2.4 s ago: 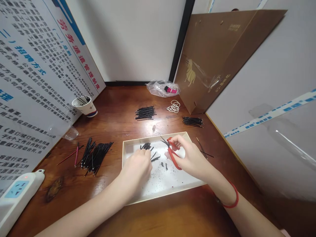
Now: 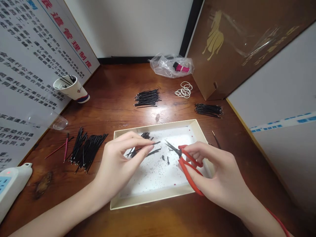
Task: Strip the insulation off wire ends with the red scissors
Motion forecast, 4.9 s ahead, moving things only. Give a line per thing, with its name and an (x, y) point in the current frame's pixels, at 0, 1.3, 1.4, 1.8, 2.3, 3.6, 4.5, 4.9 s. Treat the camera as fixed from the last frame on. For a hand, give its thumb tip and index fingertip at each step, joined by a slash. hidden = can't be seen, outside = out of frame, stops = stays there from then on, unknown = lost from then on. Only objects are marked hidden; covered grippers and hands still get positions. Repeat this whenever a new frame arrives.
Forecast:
red-handled scissors: (187, 162) (188, 162) (186, 165) (182, 170) hidden (179, 173) stops
short black insulated wire: (147, 146) (152, 156) (153, 165) stops
left hand: (150, 146)/(156, 147) (150, 155)/(155, 158) (149, 164)/(154, 167) (147, 165)/(150, 170) (142, 165)/(147, 173) (141, 164)/(145, 176) (142, 165)/(144, 175) (142, 165)/(145, 173)
right hand: (184, 161)/(185, 161) (187, 159)/(185, 159) (186, 163)/(183, 160) (182, 170)/(187, 168) unknown

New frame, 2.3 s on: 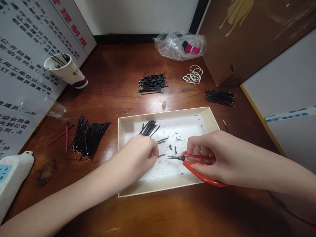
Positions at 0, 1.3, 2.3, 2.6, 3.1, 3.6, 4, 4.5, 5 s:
red-handled scissors: hidden (191, 163) (190, 163) (189, 162) (189, 163) (183, 170) (177, 174) (172, 175) (188, 167)

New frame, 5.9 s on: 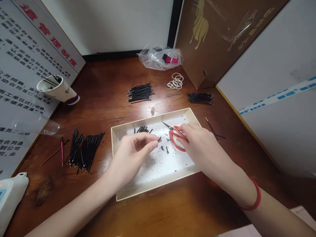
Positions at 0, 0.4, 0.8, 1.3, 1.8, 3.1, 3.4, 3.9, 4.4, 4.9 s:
short black insulated wire: (152, 144) (156, 144) (155, 145) (157, 147) (153, 158) (154, 155) (154, 154) (157, 161) (156, 166) (156, 157)
left hand: (160, 142)/(159, 143) (161, 145)/(163, 147) (160, 146)/(163, 149) (159, 147)/(161, 152) (168, 156)/(161, 152) (170, 153)/(160, 151) (170, 155)/(161, 153) (171, 159)/(164, 153) (170, 155)/(165, 158) (171, 159)/(169, 153)
right hand: (183, 136)/(179, 138) (163, 142)/(157, 146) (163, 142)/(156, 146) (165, 144)/(161, 151) (162, 147)/(162, 152) (164, 143)/(161, 146) (163, 144)/(160, 148) (163, 150)/(164, 154) (161, 153)/(163, 154) (167, 150)/(163, 155)

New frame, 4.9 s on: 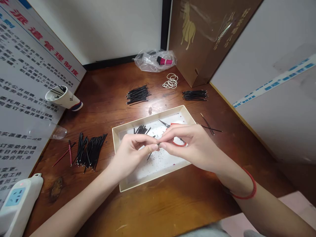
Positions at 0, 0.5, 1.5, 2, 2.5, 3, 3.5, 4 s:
short black insulated wire: (153, 150) (157, 149) (162, 161) (158, 154) (160, 157) (162, 163) (163, 166) (161, 130)
left hand: (166, 152)/(164, 145) (161, 147)/(165, 154) unknown
right hand: (162, 143)/(158, 148) (163, 149)/(161, 153) (162, 162)/(164, 165) (161, 157)/(159, 156) (164, 157)/(165, 162) (166, 162)/(170, 171) (165, 167)/(169, 172) (169, 137)/(169, 148)

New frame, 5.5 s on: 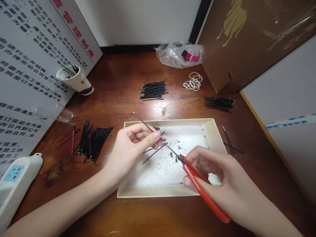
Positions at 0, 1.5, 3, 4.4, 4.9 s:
red-handled scissors: (195, 174) (196, 174) (195, 174) (200, 164) (195, 149)
short black insulated wire: (149, 128) (147, 128) (152, 129) (149, 123) (159, 130)
left hand: (165, 133)/(160, 137) (165, 137)/(159, 140) (166, 140)/(166, 139) (163, 135)/(161, 136) (172, 146)/(170, 144)
right hand: (176, 180)/(190, 180) (174, 177)/(192, 178) (174, 175)/(192, 180) (184, 162)/(194, 166) (178, 150)/(175, 147)

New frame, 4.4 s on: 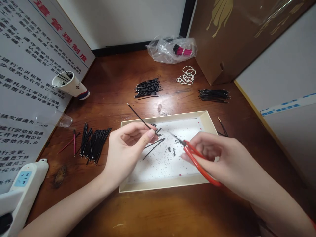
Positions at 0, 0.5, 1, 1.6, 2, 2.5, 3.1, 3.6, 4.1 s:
red-handled scissors: (194, 155) (188, 137) stops
short black insulated wire: (143, 120) (153, 126) (160, 131) (166, 130) (175, 135) (176, 136) (168, 130) (171, 128) (167, 131)
left hand: (156, 131)/(155, 131) (166, 140)/(164, 138) (173, 149)/(169, 145) (174, 157)/(171, 163) (172, 157)/(167, 170) (178, 166)/(167, 175) (173, 146)/(173, 158) (171, 151)/(169, 163) (171, 151)/(169, 164)
right hand: (179, 154)/(190, 157) (173, 143)/(170, 141) (171, 149)/(169, 157) (174, 149)/(174, 158) (175, 155)/(178, 168) (176, 157)/(179, 172) (177, 153)/(182, 159) (174, 149)/(172, 158) (172, 150)/(172, 159)

